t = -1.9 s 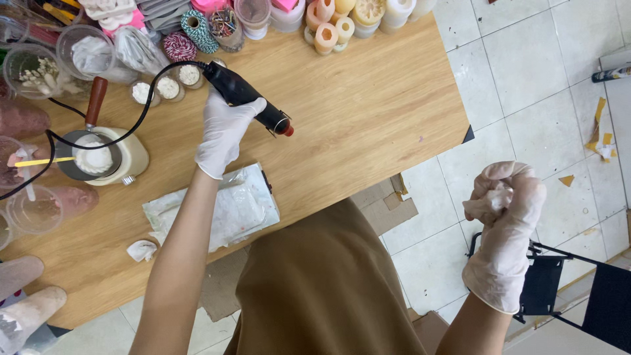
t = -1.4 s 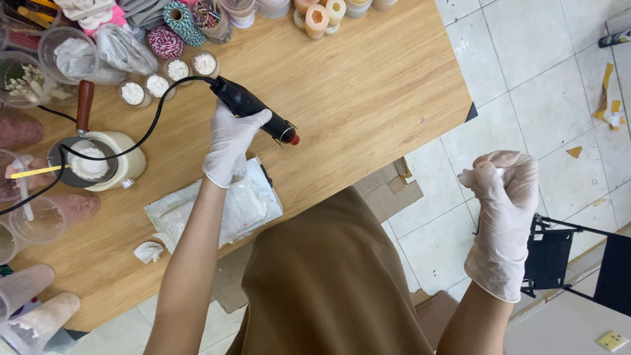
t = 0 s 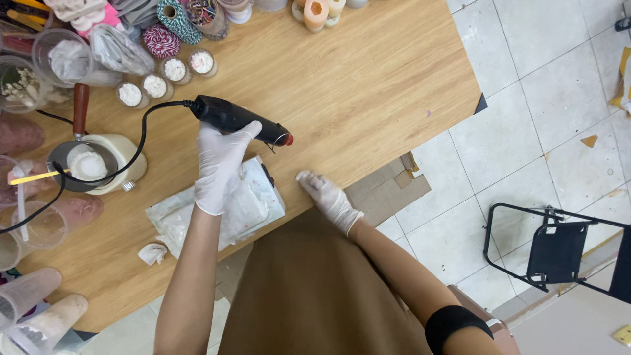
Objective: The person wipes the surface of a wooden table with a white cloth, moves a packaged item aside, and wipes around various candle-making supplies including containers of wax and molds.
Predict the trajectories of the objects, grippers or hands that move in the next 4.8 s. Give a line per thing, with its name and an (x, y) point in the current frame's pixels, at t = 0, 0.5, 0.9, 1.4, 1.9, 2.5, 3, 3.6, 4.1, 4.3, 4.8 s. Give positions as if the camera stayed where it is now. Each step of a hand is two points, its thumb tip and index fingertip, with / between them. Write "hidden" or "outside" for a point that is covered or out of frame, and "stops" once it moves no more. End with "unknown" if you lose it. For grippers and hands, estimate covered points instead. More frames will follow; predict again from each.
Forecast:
black heat gun with red nozzle: (241, 120) (243, 138) (274, 153) (291, 156) (295, 149) (299, 150) (302, 157) (300, 160) (296, 157) (292, 157) (285, 156)
small white wiping cloth: (303, 177) (379, 142) (384, 148) (389, 153) (385, 150) (385, 147) (383, 145) (382, 145) (325, 186) (380, 155) (311, 173)
left hand: (257, 125)/(240, 113) (261, 142)/(237, 120) (289, 160)/(267, 135) (305, 163)/(291, 147) (309, 156)/(292, 138) (312, 155)/(300, 140) (314, 162)/(300, 145) (311, 165)/(297, 147) (307, 163)/(292, 143) (303, 164)/(287, 144) (295, 159)/(279, 139)
right hand: (309, 178)/(304, 172) (374, 144)/(373, 143) (383, 153)/(381, 148) (388, 159)/(386, 153) (383, 152)/(383, 151) (382, 152)/(382, 146) (381, 150)/(382, 142) (380, 151)/(381, 144) (338, 193)/(324, 179) (369, 165)/(368, 162) (322, 186)/(309, 173)

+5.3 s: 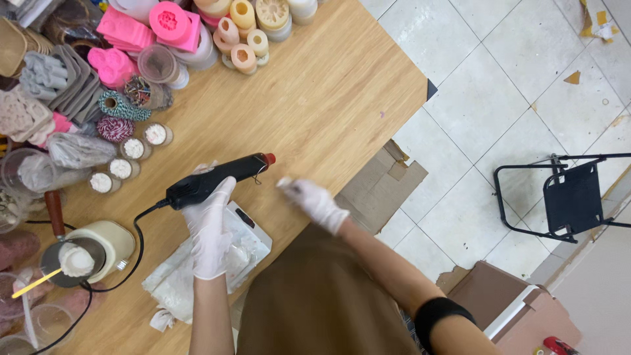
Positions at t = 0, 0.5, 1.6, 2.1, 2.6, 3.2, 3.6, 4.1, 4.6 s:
black heat gun with red nozzle: (219, 178) (206, 182) (192, 191) (189, 198) (187, 198) (163, 191) (162, 186) (173, 182) (173, 171)
small white wiping cloth: (285, 184) (385, 112) (395, 144) (258, 154) (314, 166) (329, 89) (390, 167) (323, 84) (410, 114)
left hand: (230, 181)/(205, 166) (218, 186)/(192, 167) (206, 195)/(178, 178) (203, 204)/(171, 186) (202, 202)/(171, 190) (184, 190)/(142, 179) (179, 184)/(142, 173) (190, 186)/(154, 173) (192, 175)/(155, 155)
right hand: (290, 186)/(293, 188) (384, 108)/(379, 120) (388, 134)/(384, 139) (256, 160)/(257, 152) (316, 170)/(316, 171) (329, 86)/(327, 91) (381, 173)/(382, 166) (323, 81)/(320, 93) (407, 114)/(407, 113)

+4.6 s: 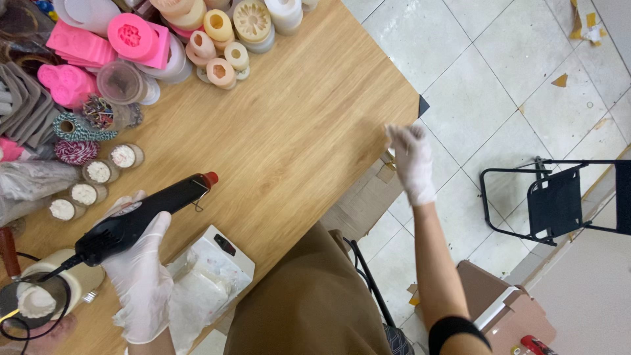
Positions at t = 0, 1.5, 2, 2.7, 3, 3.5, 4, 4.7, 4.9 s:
black heat gun with red nozzle: (145, 217) (146, 223) (146, 218) (163, 217) (159, 222) (163, 221) (164, 226) (132, 211) (128, 212)
small white wiping cloth: (391, 133) (401, 71) (384, 89) (397, 121) (378, 51) (379, 144) (344, 136) (276, 63) (299, 171)
left hand: (167, 218)/(124, 202) (171, 230)/(124, 215) (167, 222)/(124, 206) (184, 222)/(145, 203) (183, 227)/(140, 209) (186, 225)/(145, 207) (187, 228)/(146, 213) (158, 211)/(107, 200) (154, 211)/(104, 199)
right hand: (388, 133)/(388, 131) (401, 71)/(405, 70) (390, 90)/(387, 94) (401, 122)/(397, 119) (378, 51)/(372, 47) (386, 140)/(379, 143) (345, 141)/(343, 140) (284, 65)/(281, 62) (303, 174)/(296, 172)

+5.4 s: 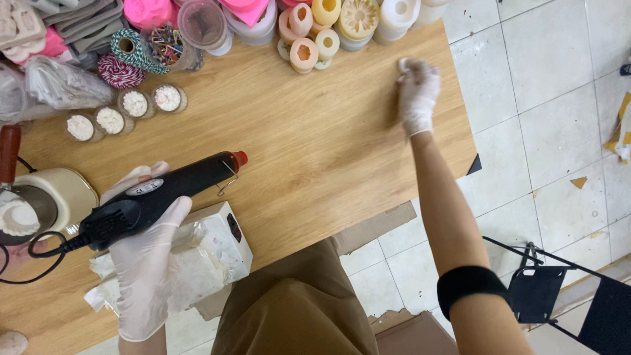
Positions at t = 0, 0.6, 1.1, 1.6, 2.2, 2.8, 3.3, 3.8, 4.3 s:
black heat gun with red nozzle: (162, 196) (157, 198) (149, 200) (138, 211) (137, 222) (132, 229) (127, 224) (114, 245) (120, 230)
small white wiping cloth: (403, 67) (374, 66) (297, 119) (325, 74) (298, 76) (252, 77) (369, 248) (252, 51) (371, 251)
left hand: (190, 202)/(144, 172) (186, 204)/(138, 174) (180, 210)/(129, 180) (173, 217)/(117, 191) (168, 225)/(114, 204) (164, 235)/(110, 212) (157, 229)/(104, 203) (147, 247)/(87, 228) (153, 237)/(98, 211)
right hand: (406, 66)/(404, 54) (376, 68)/(373, 57) (315, 116)/(308, 108) (324, 77)/(323, 72) (292, 74)/(296, 78) (266, 77)/(250, 70) (360, 237)/(354, 235) (258, 52)/(264, 48) (376, 254)/(360, 239)

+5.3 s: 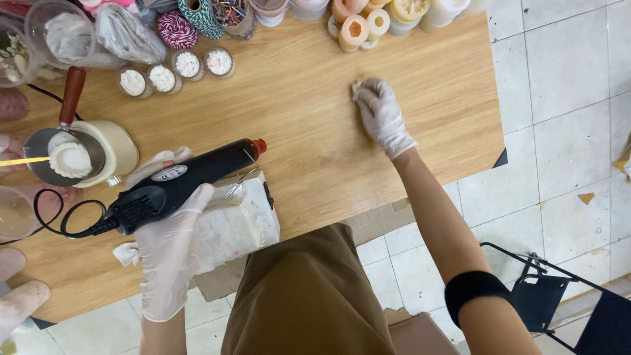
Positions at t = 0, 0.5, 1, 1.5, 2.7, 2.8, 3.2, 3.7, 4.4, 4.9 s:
black heat gun with red nozzle: (184, 182) (185, 177) (183, 186) (187, 189) (170, 204) (169, 200) (170, 201) (145, 235) outside outside
small white wiping cloth: (357, 92) (406, 188) (374, 122) (402, 131) (453, 101) (399, 140) (468, 167) (446, 38) (322, 226) (337, 180)
left hand: (214, 191)/(166, 161) (212, 185)/(169, 151) (208, 195)/(166, 161) (210, 196)/(167, 167) (193, 217)/(154, 182) (192, 213)/(152, 178) (194, 216)/(151, 181) (173, 247)/(125, 222) outside outside
right hand: (356, 96)/(356, 92) (403, 196)/(403, 188) (377, 125)/(376, 125) (399, 137)/(411, 141) (453, 106)/(453, 103) (407, 147)/(404, 142) (473, 173)/(469, 176) (446, 48)/(445, 46) (321, 228)/(320, 223) (344, 180)/(338, 179)

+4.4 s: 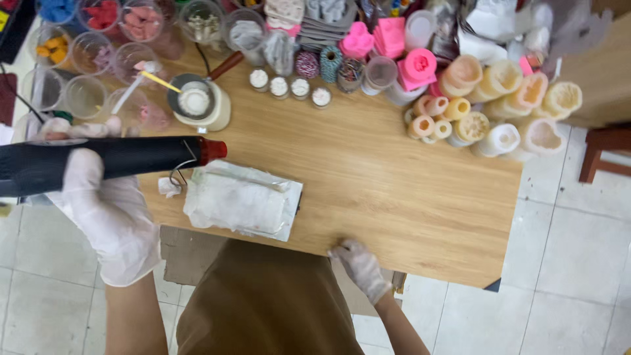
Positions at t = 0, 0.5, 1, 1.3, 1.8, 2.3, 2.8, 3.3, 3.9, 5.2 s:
black heat gun with red nozzle: (104, 160) outside outside outside outside outside (100, 143) (165, 145) (116, 169) (116, 169)
small white wiping cloth: (335, 253) (375, 217) (286, 192) (265, 205) (246, 245) hidden hidden hidden hidden hidden
tissue box with white plastic wipes pack: (244, 200) (244, 200) (244, 200) (244, 200) (244, 200) (244, 200) (244, 200) (244, 200) (244, 200) (381, 203)
left hand: (87, 155)/(55, 136) outside outside outside outside outside (48, 172)/(51, 149) (56, 198)/(72, 175) (165, 194)/(183, 191) (300, 176)/(314, 184)
right hand: (334, 254)/(335, 250) (380, 220)/(376, 217) (290, 201)/(288, 193) (269, 211)/(268, 207) (248, 242)/(247, 253) (39, 214)/(43, 175) (112, 169)/(128, 148) (184, 161)/(180, 136) (286, 167)/(311, 164) (409, 184)/(396, 188)

